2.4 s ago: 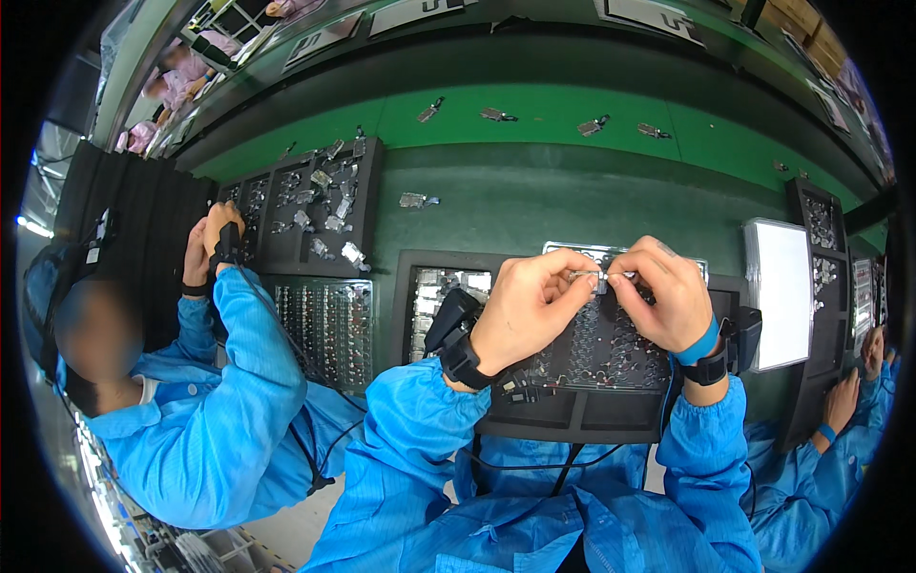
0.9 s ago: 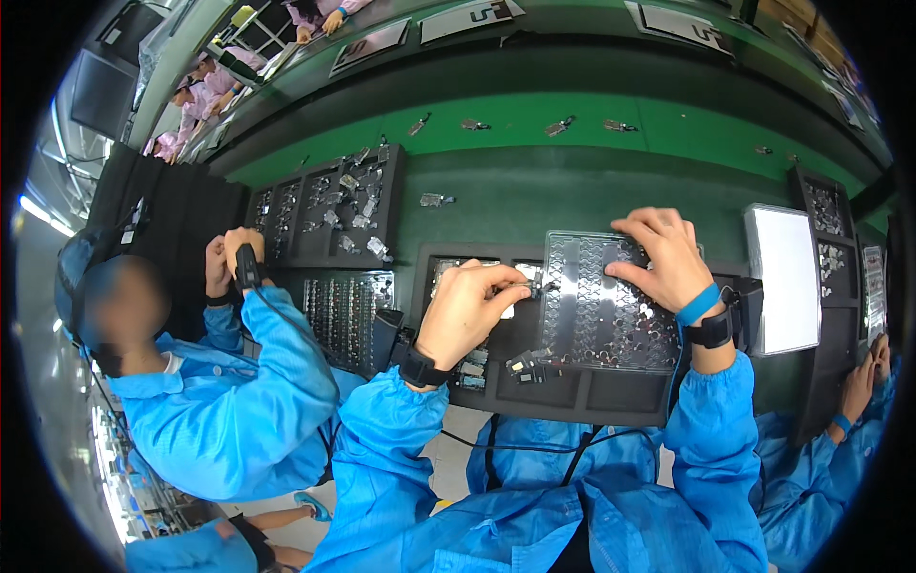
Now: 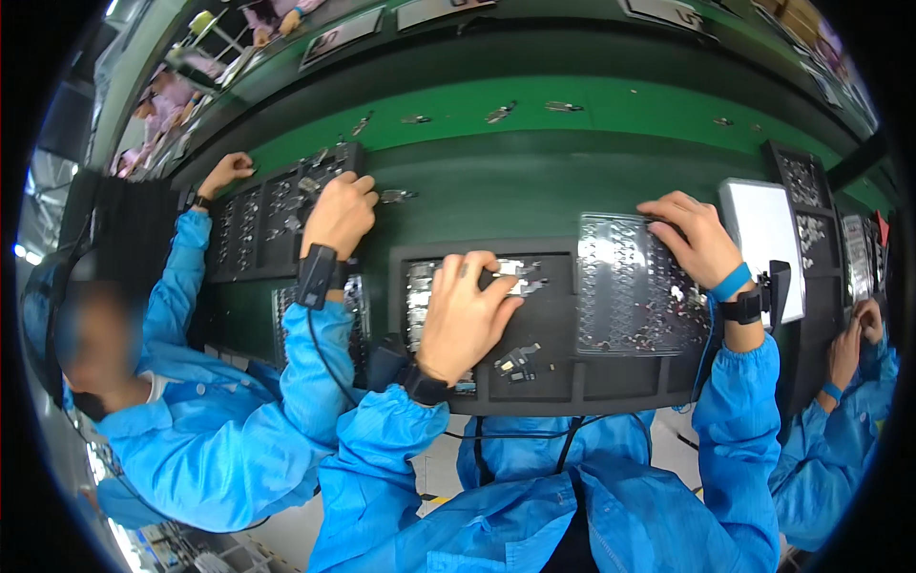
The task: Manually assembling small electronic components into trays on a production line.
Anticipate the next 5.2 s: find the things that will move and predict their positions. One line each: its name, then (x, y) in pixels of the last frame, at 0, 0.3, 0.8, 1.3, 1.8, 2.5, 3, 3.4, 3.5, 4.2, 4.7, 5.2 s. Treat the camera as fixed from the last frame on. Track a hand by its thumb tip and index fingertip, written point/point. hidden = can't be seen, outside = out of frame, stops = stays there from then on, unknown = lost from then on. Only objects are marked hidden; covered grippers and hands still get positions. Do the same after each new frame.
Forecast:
small circuit board with flex cable: (499, 113) (499, 113) (499, 113) (471, 111) (474, 117) (525, 104) (545, 184) (552, 175) (551, 181) (546, 199) (561, 200) (565, 213)
tiny wired coin motor: hidden hidden hidden hidden (679, 279) (597, 160) (547, 206) (578, 205) (579, 209) (582, 223) (603, 220) (595, 223)
left hand: (508, 298)/(511, 284) (496, 299)/(499, 283) (469, 169)/(457, 154) (464, 105)/(457, 86) (454, 125)/(455, 121) (501, 125)/(503, 88) (542, 209)/(538, 207) (565, 212)/(567, 211) (572, 214)/(574, 211) (573, 225)/(577, 229) (563, 219)/(566, 185) (566, 230)/(573, 207)
right hand: (658, 225)/(648, 210) (701, 247)/(692, 229) (674, 306)/(665, 292) (681, 304)/(680, 283) (681, 301)/(682, 288) (620, 177)/(609, 155) (564, 214)/(559, 202) (586, 217)/(585, 200) (585, 220)/(585, 203) (589, 228)/(592, 218) (604, 226)/(606, 216) (603, 230)/(603, 220)

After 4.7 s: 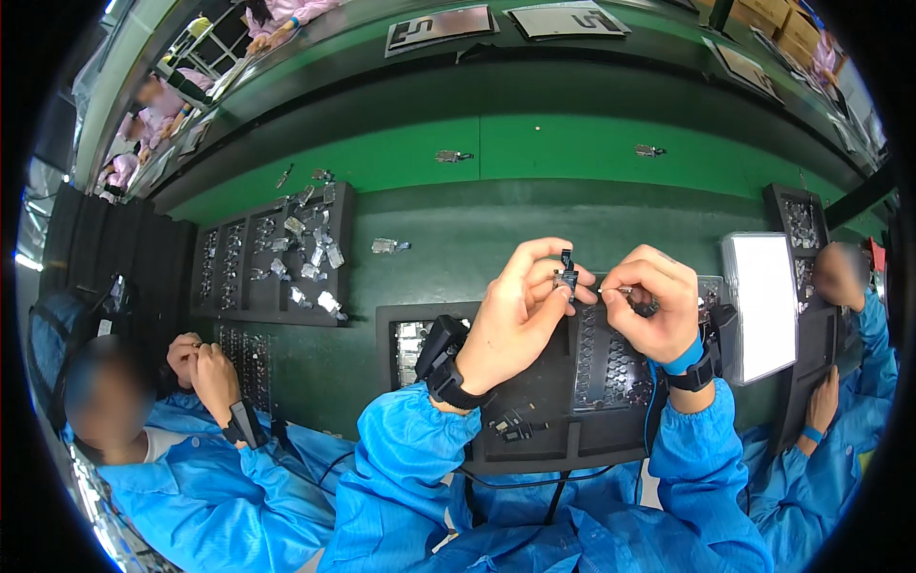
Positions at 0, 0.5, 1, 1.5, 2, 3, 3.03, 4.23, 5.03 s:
small circuit board with flex cable: (567, 275) (570, 286) (569, 280) (573, 285) (573, 286) (563, 283) (563, 279) (504, 354) hidden
small circuit board with flex cable: (650, 150) (650, 150) (650, 150) (650, 150) (650, 150) (650, 150) (650, 150) (650, 150) (547, 150)
tiny wired coin motor: (608, 291) (599, 292) (608, 292) (592, 289) (591, 289) (580, 283) (581, 280) hidden hidden
left hand: (567, 287)/(572, 250) (569, 296)/(577, 272) (566, 293)/(570, 269) (571, 296)/(577, 272) (571, 295)/(577, 273) (569, 290)/(570, 268) (568, 285)/(570, 266) (503, 182)/(488, 166) (526, 142)/(526, 131)
right hand: (608, 296)/(612, 288) (607, 298)/(608, 290) (614, 296)/(615, 290) (603, 299)/(604, 291) (598, 298)/(602, 291) (589, 287)/(589, 281) (589, 284)/(587, 276) (638, 365)/(637, 355) (673, 343)/(677, 337)

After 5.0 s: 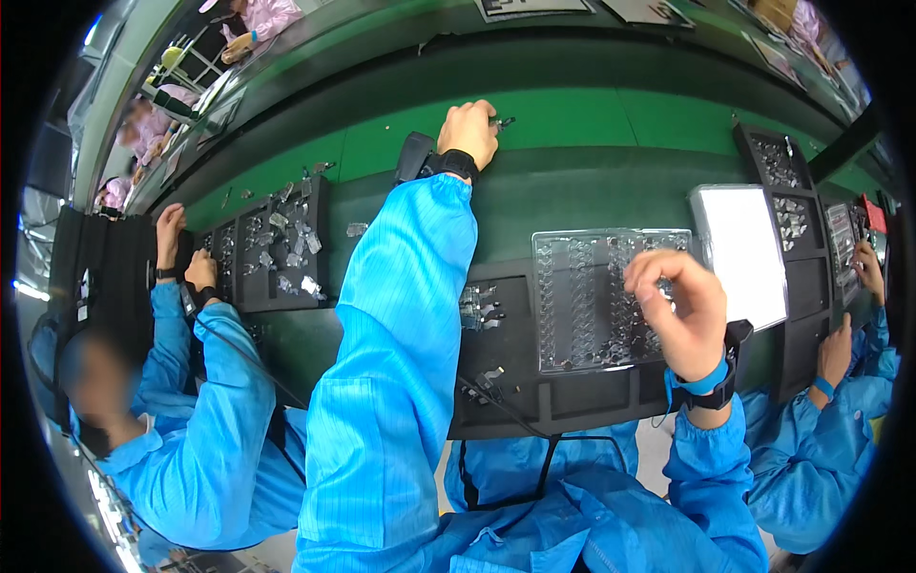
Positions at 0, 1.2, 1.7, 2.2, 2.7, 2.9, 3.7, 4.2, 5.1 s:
small circuit board with flex cable: (498, 125) (507, 224) (514, 225) (516, 228) (523, 236) (526, 241) (471, 339) stops
tiny wired coin motor: (631, 289) (543, 229) (539, 230) (541, 232) (543, 234) (543, 240) hidden hidden hidden
left hand: (490, 127)/(489, 117) (517, 234)/(519, 211) (518, 237)/(520, 211) (520, 238)/(521, 213) (526, 242)/(532, 225) (528, 251)/(534, 232) (473, 343)/(470, 331) (536, 186)/(526, 174) (670, 121)/(670, 116)
right hand: (635, 288)/(638, 282) (554, 230)/(555, 226) (549, 231)/(554, 226) unknown

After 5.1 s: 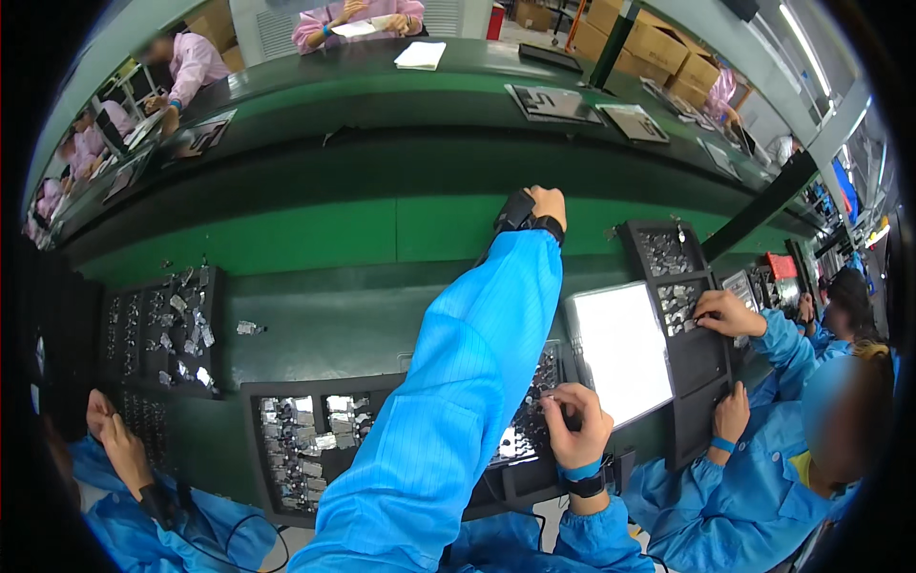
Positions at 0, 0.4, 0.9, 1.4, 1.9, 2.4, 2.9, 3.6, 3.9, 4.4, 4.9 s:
small circuit board with flex cable: hidden hidden (412, 291) (410, 347) (417, 352) (412, 362) (413, 363) (412, 365) (415, 368) stops
tiny wired coin motor: (547, 400) (558, 382) (490, 306) (425, 362) (422, 367) (434, 357) (448, 355) (447, 357) (446, 361) (444, 364) (419, 370)
left hand: (552, 213)/(553, 207) (533, 213)/(537, 210) (403, 320)/(415, 304) (407, 374)/(407, 359) (410, 373)/(409, 365) (410, 370)/(400, 338) (409, 371)/(401, 337) (407, 374)/(402, 344) (408, 375)/(405, 341) stops
right hand: (546, 401)/(553, 396) (559, 387)/(558, 380) (495, 318)/(492, 309) (432, 361)/(428, 354) (428, 369)/(426, 362) (437, 357)/(439, 353) (433, 357)/(436, 354) (433, 360)/(435, 357) (433, 365)/(435, 361) (434, 371)/(435, 366) (430, 372)/(425, 362)

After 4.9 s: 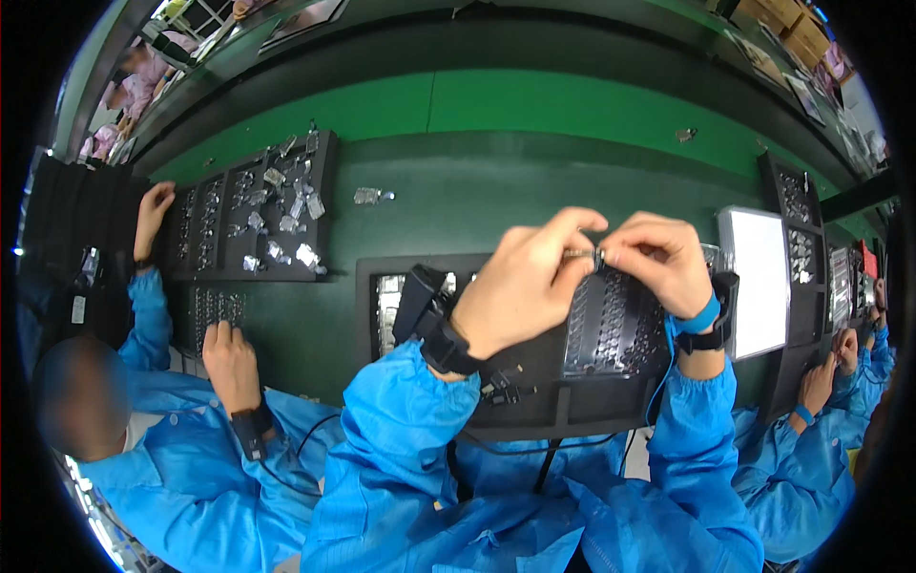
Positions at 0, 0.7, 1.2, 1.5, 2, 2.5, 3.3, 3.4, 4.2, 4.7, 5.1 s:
small circuit board with flex cable: (585, 255) (484, 334) (498, 325) (498, 325) hidden hidden hidden hidden hidden hidden hidden
small circuit board with flex cable: (686, 135) (686, 135) (686, 135) (686, 135) (647, 128) (644, 125) (591, 238) (577, 233) (594, 233) (578, 237) (574, 251)
tiny wired coin motor: hidden hidden hidden hidden hidden (732, 274) (614, 225) (603, 224) (606, 244) (625, 244) (595, 252)
left hand: (585, 262)/(597, 223) (477, 346)/(481, 337) (491, 320)/(493, 306) (587, 191)/(579, 179) (640, 133)/(631, 119) (627, 122)/(627, 113) (597, 234)/(602, 217) (589, 233)/(588, 217) (589, 243)/(596, 240) (572, 248)/(577, 232) (585, 259)/(585, 242)
right hand: (608, 258)/(602, 246) (670, 206)/(664, 183) (690, 319)/(688, 309) (661, 321)/(666, 310) (660, 313)/(664, 311) (732, 286)/(729, 263) (627, 231)/(614, 222) (615, 233)/(604, 222) (610, 264)/(609, 245) (629, 249)/(632, 238) (606, 259)/(607, 252)

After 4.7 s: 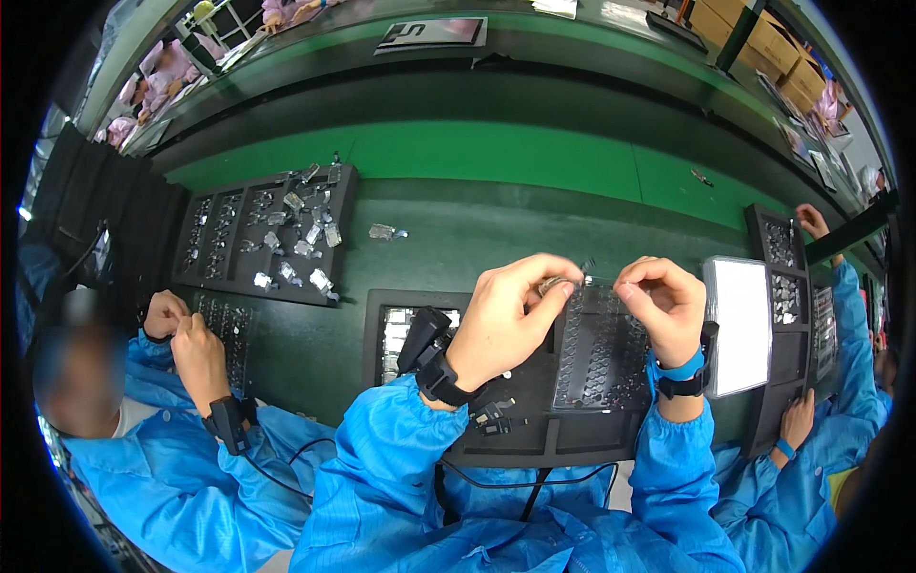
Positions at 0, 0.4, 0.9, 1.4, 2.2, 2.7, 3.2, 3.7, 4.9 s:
small circuit board with flex cable: (572, 279) (569, 292) (573, 290) (573, 298) (570, 302) (567, 302) (567, 305) (566, 314) (472, 375)
tiny wired coin motor: (614, 288) (587, 294) (589, 296) (585, 299) (579, 305) (579, 308) (579, 313) (579, 320) hidden
left hand: (567, 290)/(572, 276) (577, 300)/(579, 285) (572, 294)/(576, 277) (571, 299)/(578, 287) (571, 304)/(575, 289) (570, 303)/(567, 289) (567, 309)/(565, 298) (565, 318)/(567, 307) (475, 377)/(473, 365)
right hand: (618, 292)/(621, 283) (596, 301)/(598, 294) (597, 303)/(601, 297) (592, 305)/(597, 299) (590, 309)/(594, 306) (589, 315)/(595, 309) (586, 320)/(595, 313) (583, 327)/(592, 315) (683, 339)/(685, 329)

